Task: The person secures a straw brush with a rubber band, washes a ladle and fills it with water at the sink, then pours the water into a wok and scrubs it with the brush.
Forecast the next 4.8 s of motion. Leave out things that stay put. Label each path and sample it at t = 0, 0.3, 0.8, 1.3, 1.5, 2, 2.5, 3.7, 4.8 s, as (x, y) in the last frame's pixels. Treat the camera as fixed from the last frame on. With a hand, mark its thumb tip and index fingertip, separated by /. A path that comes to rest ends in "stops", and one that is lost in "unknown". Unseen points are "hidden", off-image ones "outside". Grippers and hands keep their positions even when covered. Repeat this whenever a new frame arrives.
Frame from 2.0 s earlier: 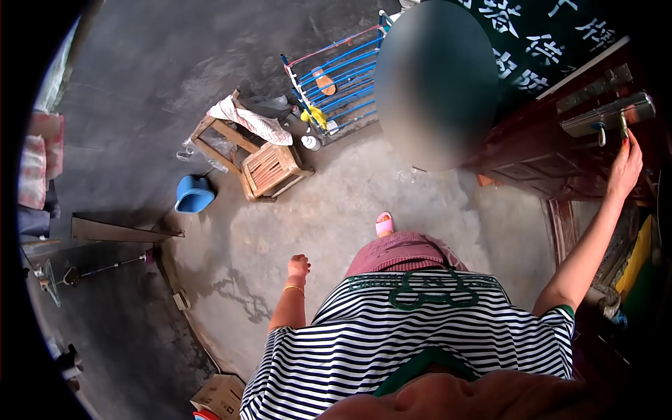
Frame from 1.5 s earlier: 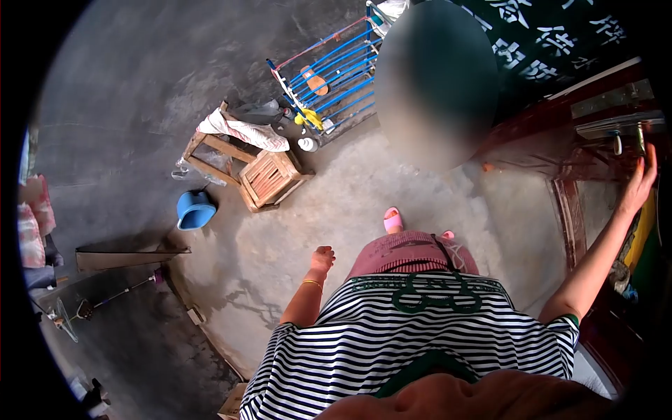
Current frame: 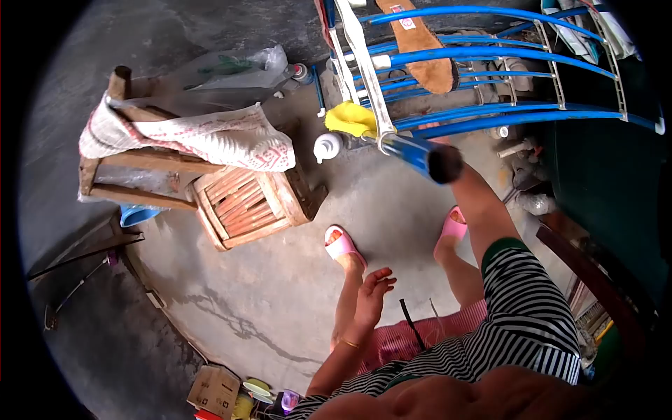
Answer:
black rubber band: hidden hidden (398, 75) (400, 78) (421, 99) (501, 205) hidden outside outside
left hand: (385, 282)/(390, 272) (389, 279)/(393, 269) (389, 277)/(394, 268) (388, 280)/(393, 271) (392, 280)/(396, 272) (388, 308)/(387, 293) unknown
right hand: (421, 141)/(420, 120) (402, 116)/(407, 97) (390, 99)/(398, 87) (394, 98)/(400, 89) (399, 104)/(406, 93) (509, 224)/(490, 213) unknown

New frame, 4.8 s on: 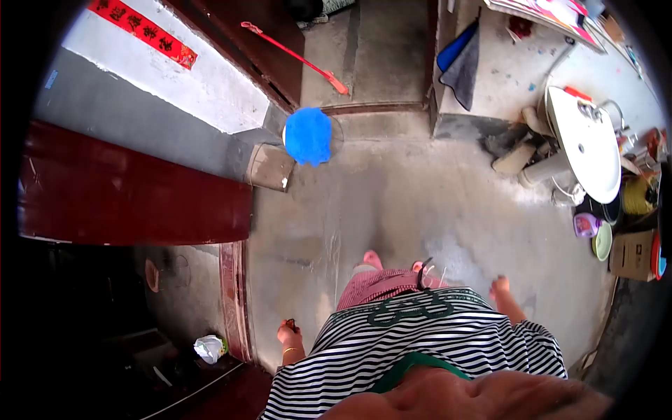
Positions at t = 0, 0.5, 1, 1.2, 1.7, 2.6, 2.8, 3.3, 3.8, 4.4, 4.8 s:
black rubber band: (291, 325) (278, 173) hidden hidden hidden outside outside outside outside outside hidden
left hand: (284, 319)/(285, 315) (273, 166)/(275, 164) (280, 103)/(279, 107) (284, 77)/(282, 82) (299, 8)/(301, 10) outside outside outside outside outside outside
right hand: (494, 283)/(495, 276) (422, 104)/(423, 103) (395, 40)/(395, 41) (394, 25)/(395, 26) outside outside outside outside outside outside/(540, 1) outside

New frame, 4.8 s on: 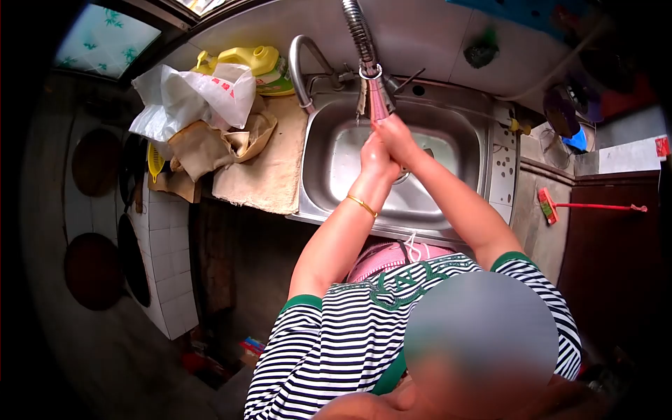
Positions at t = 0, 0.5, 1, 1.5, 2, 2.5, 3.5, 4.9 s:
black rubber band: hidden hidden hidden hidden hidden hidden (386, 129) (368, 145)
left hand: (379, 126)/(387, 117) (360, 114)/(385, 109) (357, 113)/(372, 102) (378, 111)/(394, 104) (357, 123)/(372, 111) (379, 119)/(398, 108) (379, 128)/(386, 122) (349, 137)/(354, 137)
right hand: (373, 130)/(368, 119) (359, 133)/(359, 123) (360, 136)/(357, 119) (369, 119)/(374, 100) (364, 146)/(360, 129) (380, 126)/(376, 108) (393, 126)/(392, 117) (384, 146)/(384, 150)

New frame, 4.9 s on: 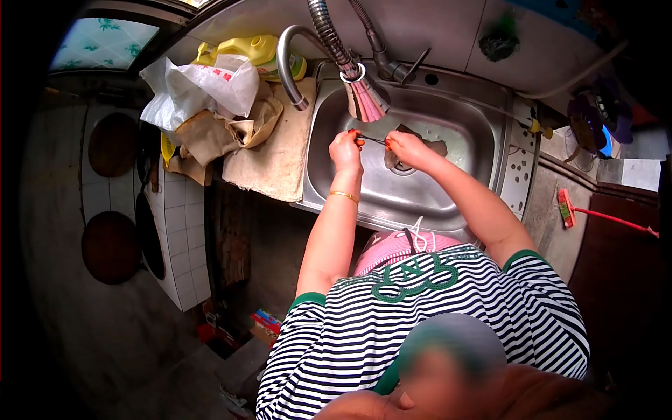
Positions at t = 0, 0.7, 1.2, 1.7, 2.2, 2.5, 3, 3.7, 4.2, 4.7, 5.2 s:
black rubber band: (372, 140) (339, 140) (370, 139) (379, 149) (397, 157) (408, 163) (406, 171) (378, 195) (291, 228) (226, 232) (191, 235)
left hand: (352, 131)/(358, 131) (333, 134)/(339, 134) (365, 136)/(367, 133) (366, 139)/(371, 141) (398, 163)/(402, 144) (399, 173)/(403, 170) (384, 174)/(385, 171) (380, 198)/(385, 205) (280, 232)/(284, 242) (229, 257)/(233, 263) (201, 255)/(205, 258)
right hand: (387, 142)/(388, 145) (425, 153)/(418, 137) (371, 146)/(370, 141) (389, 154)/(389, 160) (394, 158)/(393, 162) (411, 168)/(414, 172) (416, 175)/(419, 179) (381, 198)/(388, 203) (305, 222)/(313, 228) (274, 216)/(279, 221) (212, 209)/(208, 197)

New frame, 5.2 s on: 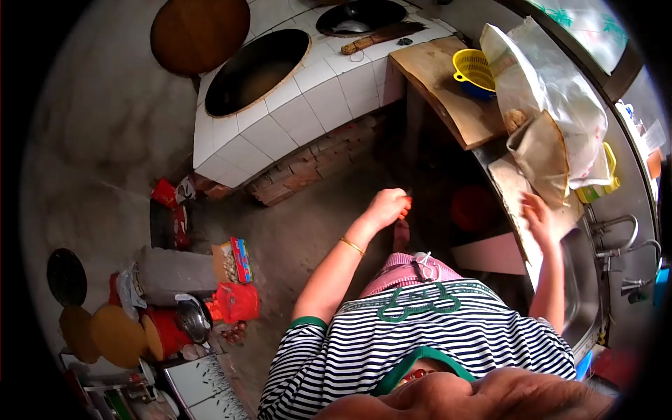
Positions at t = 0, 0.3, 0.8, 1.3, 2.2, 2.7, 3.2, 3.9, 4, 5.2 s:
black rubber band: (447, 177) (401, 141) (375, 79) (380, 53) (391, 53) (395, 46) (406, 36) (421, 79) (423, 95) (401, 199)
straw pot brush: (381, 37) (381, 37) (381, 37) (381, 35) (389, 49) (389, 44) (380, 43) (406, 68) (408, 83) (398, 163)
left hand: (408, 199)/(407, 206) (399, 144)/(397, 152) (370, 91)/(367, 98) (342, 34)/(345, 32) (373, 43)/(374, 47) (386, 33)/(390, 36) (397, 30)/(401, 33) (387, 57)/(406, 37) (399, 80)/(424, 59) (384, 173)/(404, 168)
right hand: (525, 211)/(525, 196) (407, 144)/(401, 139) (389, 67)/(383, 66) (378, 53)/(382, 47) (391, 48)/(398, 49) (392, 47)/(402, 41) (405, 43)/(411, 31) (417, 82)/(432, 74) (418, 98)/(433, 90) (389, 205)/(419, 196)

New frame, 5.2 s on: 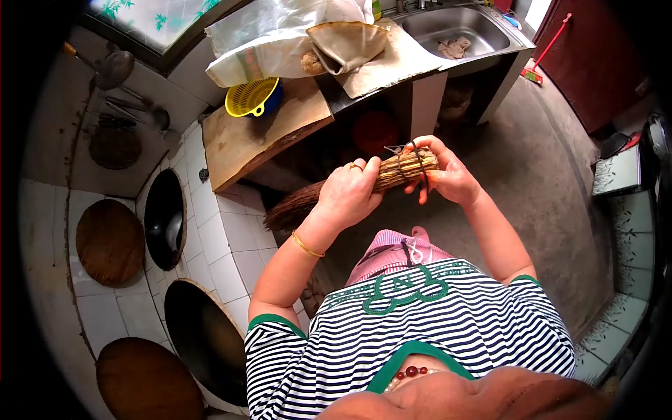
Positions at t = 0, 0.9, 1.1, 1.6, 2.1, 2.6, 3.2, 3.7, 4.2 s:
black rubber band: (419, 163) (405, 168) (402, 168) (383, 164) (375, 164) (356, 157) (367, 130) (369, 141) (388, 156)
straw pot brush: (352, 186) (355, 185) (356, 183) (355, 183) (351, 180) (346, 156) (332, 149) (324, 137) (310, 174)
left hand: (378, 189)/(376, 164) (378, 191)/(376, 162) (381, 189)/(378, 160) (376, 185)/(370, 163) (374, 181)/(367, 157) (357, 162)/(343, 126) (340, 140)/(335, 120) (337, 141)/(318, 117) (340, 171)/(342, 143)
right hand: (428, 172)/(413, 145) (420, 172)/(405, 148) (414, 171)/(397, 148) (389, 172)/(379, 173) (376, 173)/(373, 179) (383, 184)/(385, 175) (419, 132)/(414, 147) (419, 100)/(380, 98) (411, 109)/(379, 128)

